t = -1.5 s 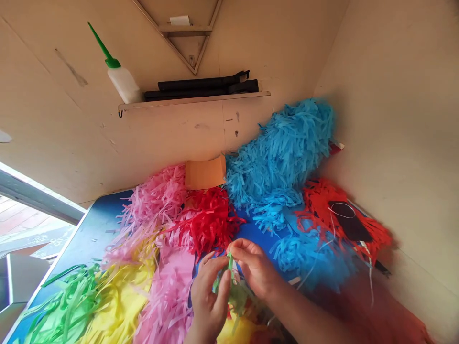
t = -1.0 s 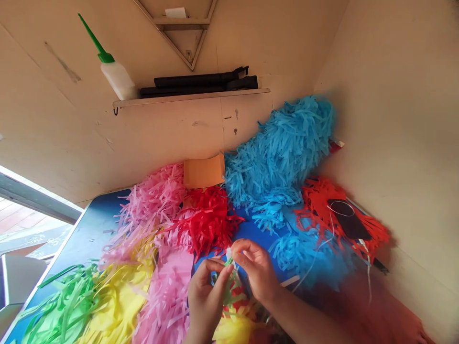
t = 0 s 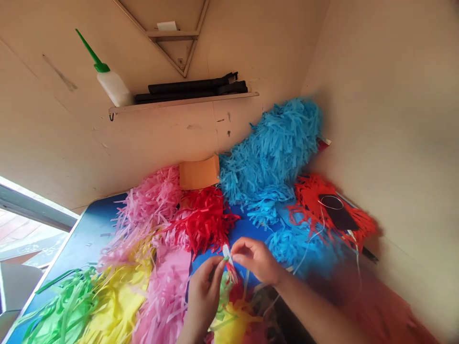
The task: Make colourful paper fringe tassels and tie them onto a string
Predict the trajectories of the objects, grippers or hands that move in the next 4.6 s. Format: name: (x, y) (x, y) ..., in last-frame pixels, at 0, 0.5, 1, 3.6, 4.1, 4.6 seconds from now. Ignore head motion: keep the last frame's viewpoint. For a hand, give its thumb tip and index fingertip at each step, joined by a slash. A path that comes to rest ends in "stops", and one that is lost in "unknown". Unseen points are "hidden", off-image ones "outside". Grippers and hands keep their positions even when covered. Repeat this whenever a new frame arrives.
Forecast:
multicoloured paper tassel bunch: (234, 318) (238, 326) (246, 321) (263, 299) (249, 333) (246, 337)
green paper fringe tassel: (224, 291) hidden hidden (244, 283) (238, 304) (241, 312)
thin white string: (296, 268) (298, 271) (301, 268) (301, 269) (296, 278) (293, 277)
left hand: (225, 262)/(227, 263) (233, 270)/(236, 273) (240, 277)/(239, 272) (243, 261)/(237, 265) (237, 272)/(233, 278) (241, 278)/(239, 283)
right hand: (232, 255)/(231, 254) (239, 266)/(236, 270) (239, 270)/(242, 274) (305, 213)/(300, 216) (247, 277)/(248, 284) (244, 283)/(248, 277)

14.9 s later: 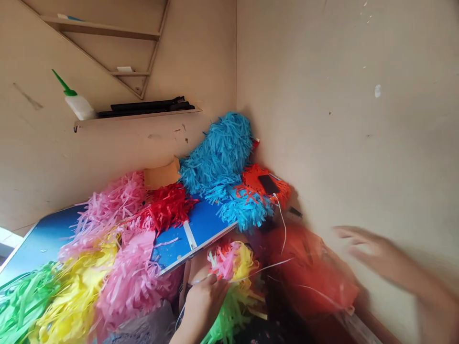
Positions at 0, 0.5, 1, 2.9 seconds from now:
multicoloured paper tassel bunch: (234, 277) (237, 279) (203, 298) (238, 258)
green paper fringe tassel: (229, 313) (245, 294) (243, 304) hidden
thin white string: (273, 266) (244, 263) (208, 256) outside
left hand: (225, 280)/(224, 285) (203, 284)/(200, 281) (168, 277)/(171, 291) outside

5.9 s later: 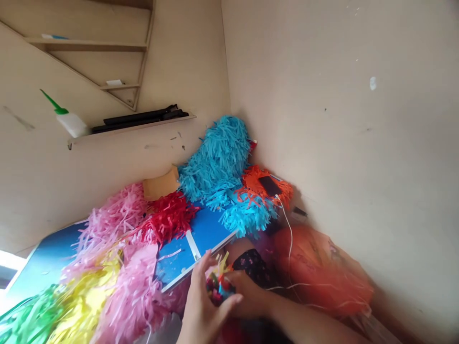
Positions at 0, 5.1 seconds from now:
multicoloured paper tassel bunch: (220, 285) (177, 314)
thin white string: (301, 287) (210, 310)
left hand: (231, 291)/(209, 262) (175, 330)/(176, 312)
right hand: (213, 319)/(213, 307) (230, 308)/(226, 311)

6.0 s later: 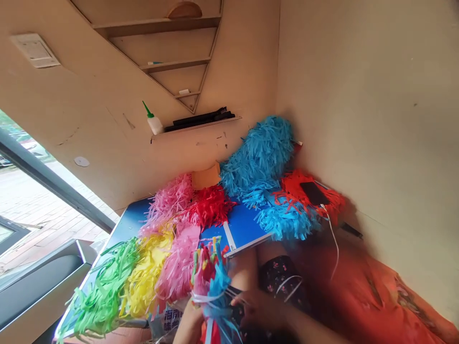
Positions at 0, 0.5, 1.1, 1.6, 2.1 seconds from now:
multicoloured paper tassel bunch: (212, 291) (245, 320) (246, 320) (231, 316) (240, 266)
thin white string: (222, 297) (239, 306) (235, 311) (275, 319) (234, 266)
left hand: (212, 301)/(212, 288) (235, 319)/(239, 314) (241, 310)/(241, 304) (238, 310)/(240, 299) (246, 263)/(246, 259)
right hand: (242, 325)/(233, 303) (242, 288)/(242, 290) (233, 299)/(236, 300) (238, 328)/(241, 322) (238, 243)/(232, 245)

